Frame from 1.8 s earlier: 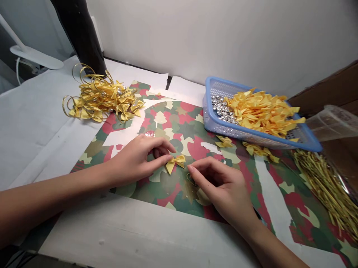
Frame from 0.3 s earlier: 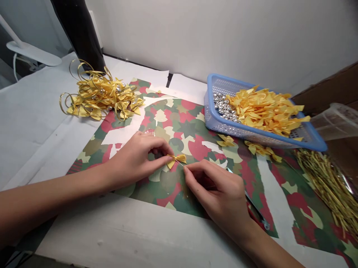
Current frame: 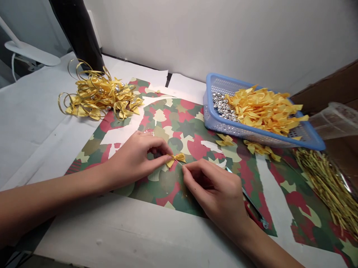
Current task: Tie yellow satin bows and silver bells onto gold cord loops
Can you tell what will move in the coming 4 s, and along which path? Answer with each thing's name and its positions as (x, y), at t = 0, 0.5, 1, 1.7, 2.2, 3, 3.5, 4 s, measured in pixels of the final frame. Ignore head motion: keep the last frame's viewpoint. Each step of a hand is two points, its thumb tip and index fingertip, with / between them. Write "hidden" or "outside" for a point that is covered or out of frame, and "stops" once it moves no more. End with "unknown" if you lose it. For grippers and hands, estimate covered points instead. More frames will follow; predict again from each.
left hand: (170, 156)/(171, 160) (170, 157)/(171, 160) (170, 157)/(171, 160) (171, 153)/(171, 156) (165, 152)/(170, 156) (168, 154)/(169, 159) (168, 154)/(157, 158) (165, 156)/(156, 162)
right hand: (188, 170)/(186, 181) (189, 169)/(187, 182) (188, 169)/(185, 180) (189, 167)/(185, 176) (190, 167)/(184, 175) (189, 168)/(184, 176) (188, 169)/(183, 180) (186, 172)/(181, 187)

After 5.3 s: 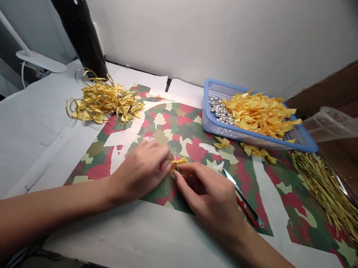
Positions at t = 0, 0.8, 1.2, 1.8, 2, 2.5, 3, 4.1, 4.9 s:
yellow satin bow: (178, 162) (180, 171) (182, 177) (190, 215) (186, 213) (177, 192) stops
needle with yellow thread: (177, 165) (179, 165) (178, 170) (341, 133) (335, 128) (216, 168) (179, 159) (173, 164) (176, 165)
silver bell: hidden hidden hidden hidden hidden hidden hidden (196, 152) (176, 164)
left hand: (165, 158)/(159, 172) (168, 164)/(156, 181) (165, 171)/(162, 191) (170, 200)/(163, 227) (168, 194)/(167, 219) (177, 188)/(193, 183) (176, 164)/(172, 173) (173, 169)/(166, 176) (175, 170)/(169, 177)
right hand: (180, 174)/(177, 177) (187, 162)/(181, 168) (186, 165)/(184, 170) outside outside/(354, 128) (222, 171)/(224, 177) (215, 136)/(208, 135) (196, 157)/(202, 150) (186, 170)/(191, 155)

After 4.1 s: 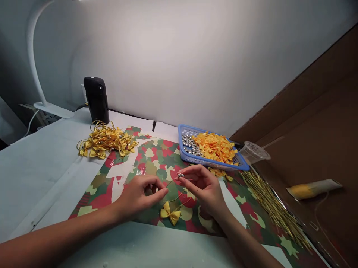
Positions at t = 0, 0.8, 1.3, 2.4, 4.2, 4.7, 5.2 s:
yellow satin bow: (170, 214) (170, 214) (170, 214) (175, 214) (175, 213) (176, 214) (179, 216)
needle with yellow thread: (167, 187) (169, 187) (173, 187) (270, 118) hidden hidden (252, 171)
silver bell: (181, 176) (169, 186) (173, 189) (173, 208) (175, 207) (176, 208) (178, 207)
left hand: (167, 190)/(162, 197) (169, 191)/(165, 198) (170, 194)/(168, 196) (168, 216)/(168, 220) (166, 217)/(171, 215) (169, 210)/(172, 216) (167, 206)/(173, 215)
right hand: (181, 179)/(184, 175) (176, 189)/(178, 179) (178, 184)/(177, 188) (271, 112)/(277, 121) unknown

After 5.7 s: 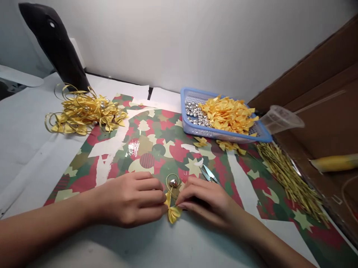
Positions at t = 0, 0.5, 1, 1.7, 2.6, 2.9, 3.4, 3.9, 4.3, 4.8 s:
yellow satin bow: (171, 208) (174, 207) (175, 206) (178, 206) (172, 186) (172, 186) (172, 206) (172, 211) stops
needle with yellow thread: (175, 206) (178, 206) (177, 205) (192, 182) (193, 183) (191, 179) (189, 216) (177, 209) stops
left hand: (163, 207)/(162, 211) (164, 205)/(166, 212) (164, 206)/(172, 217) (163, 203)/(173, 214) (167, 182)/(167, 177) (168, 182)/(168, 175) (162, 193)/(168, 204) (160, 215)/(157, 222) (159, 218)/(156, 223) (157, 218)/(162, 224)
right hand: (181, 203)/(180, 207) (187, 203)/(183, 210) (188, 201)/(183, 210) (199, 180)/(197, 185) (193, 179)/(193, 193) (192, 177)/(191, 188) (190, 213)/(194, 221) (185, 205)/(183, 212) stops

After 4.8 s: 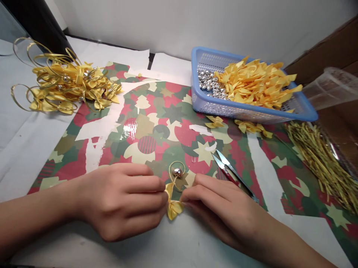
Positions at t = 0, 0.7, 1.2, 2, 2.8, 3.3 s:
needle with yellow thread: (176, 201) (176, 201) (175, 200) hidden hidden (184, 189)
left hand: (153, 213)/(160, 218) (153, 214)/(160, 218) (158, 211)/(171, 216) (164, 197)/(168, 198) (168, 190)/(167, 198) (167, 190)/(170, 199)
right hand: (189, 197)/(184, 205) (190, 196)/(186, 207) (188, 196)/(185, 206) (188, 198)/(183, 209) (179, 203)/(178, 213) (195, 193)/(193, 202)

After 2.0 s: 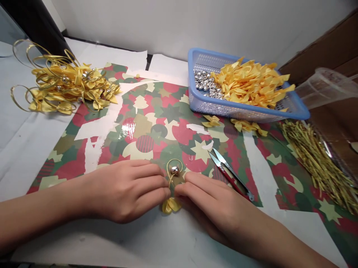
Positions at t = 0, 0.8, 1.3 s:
left hand: (161, 193)/(165, 195) (165, 187)/(165, 196) (165, 187)/(168, 196)
right hand: (185, 195)/(181, 206) (176, 200)/(176, 209) (192, 190)/(190, 199)

